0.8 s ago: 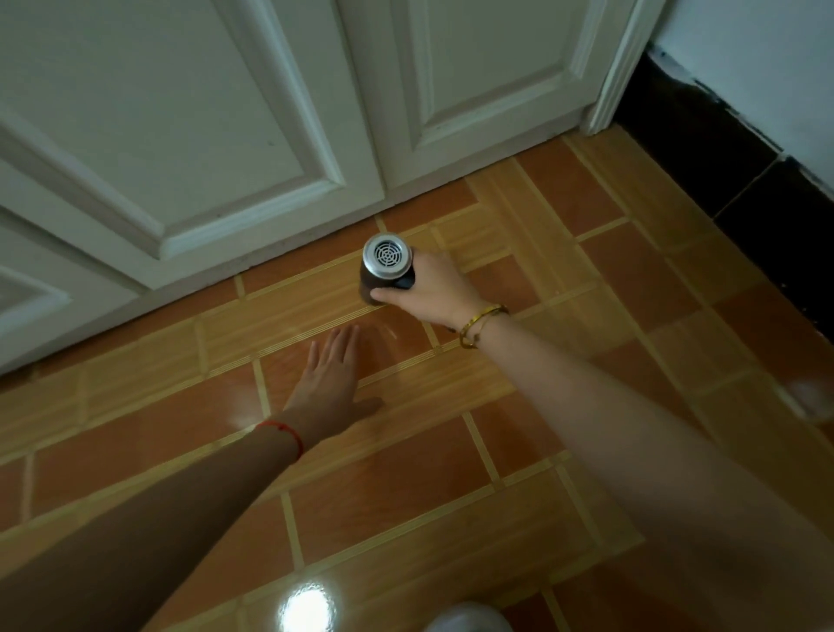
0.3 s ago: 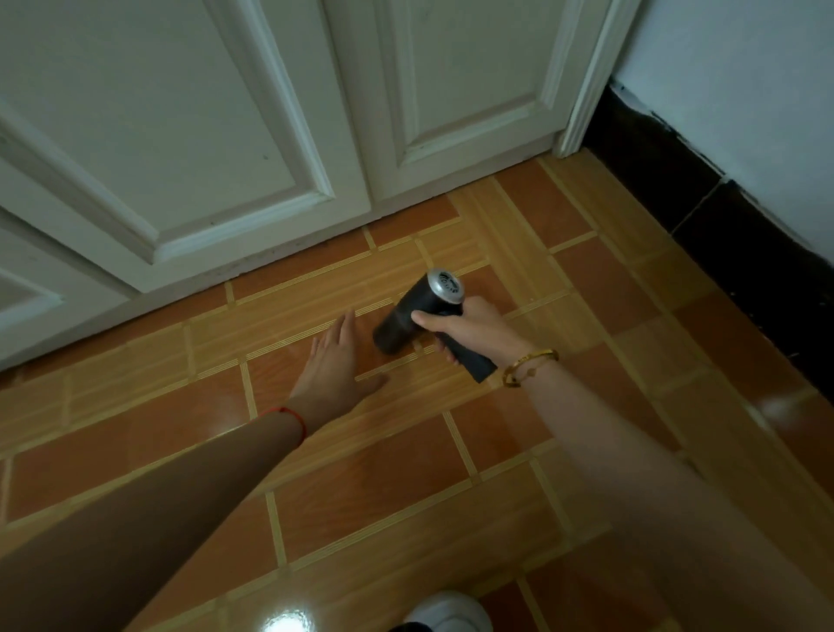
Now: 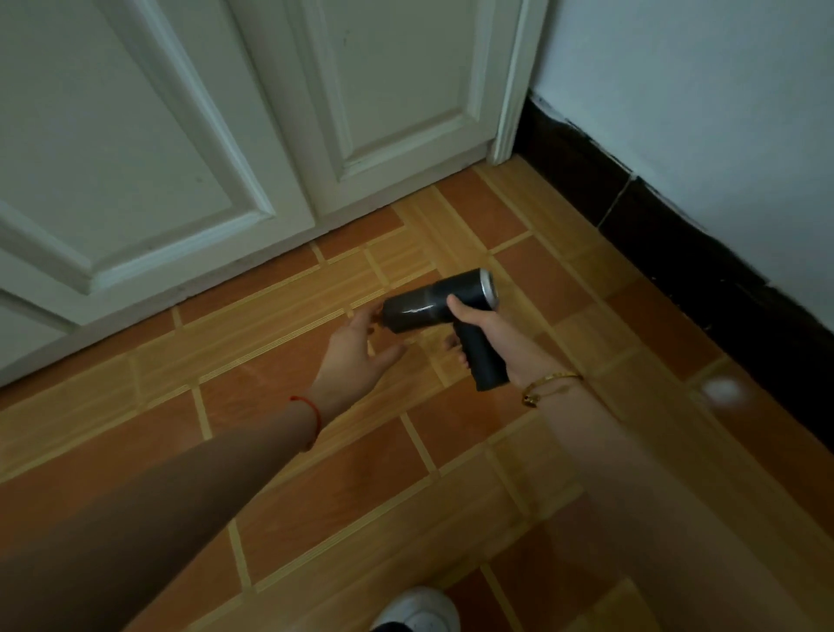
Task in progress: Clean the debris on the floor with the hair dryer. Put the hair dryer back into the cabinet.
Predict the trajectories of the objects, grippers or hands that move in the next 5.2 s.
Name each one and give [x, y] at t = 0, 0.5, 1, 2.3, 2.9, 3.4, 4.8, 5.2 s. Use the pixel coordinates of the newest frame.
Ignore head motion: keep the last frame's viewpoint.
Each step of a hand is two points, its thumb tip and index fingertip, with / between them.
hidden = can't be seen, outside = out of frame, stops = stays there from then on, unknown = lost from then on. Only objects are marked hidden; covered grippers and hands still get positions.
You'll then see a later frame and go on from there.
black handheld hair dryer: [453, 304] [562, 328] [628, 355] [788, 298] hidden hidden hidden hidden
left hand: [405, 341]/[386, 298] [480, 324]/[476, 311] [541, 325]/[539, 321] [664, 254]/[639, 272] unknown
right hand: [442, 302]/[437, 314] [563, 329]/[553, 361] [630, 355]/[607, 387] [806, 295]/[744, 342] unknown

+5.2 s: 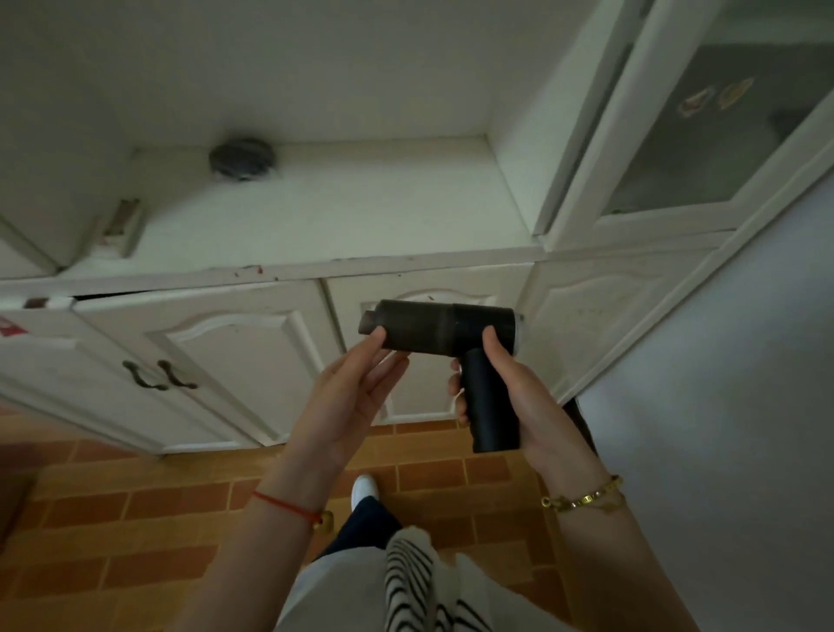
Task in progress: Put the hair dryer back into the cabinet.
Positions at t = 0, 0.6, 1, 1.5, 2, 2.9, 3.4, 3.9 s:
black handheld hair dryer: [459, 334] [380, 197] [419, 157] [452, 116] [459, 122] [462, 116] stops
left hand: [381, 333]/[398, 326] [317, 194]/[333, 202] [360, 161]/[368, 168] [407, 115]/[410, 127] [423, 115]/[424, 129] [417, 110]/[423, 117] stops
right hand: [479, 330]/[446, 371] [382, 209]/[378, 229] [423, 176]/[425, 186] [454, 130]/[466, 137] [464, 136]/[476, 147] [486, 126]/[485, 138] [507, 135]/[490, 161] [511, 139]/[492, 162]

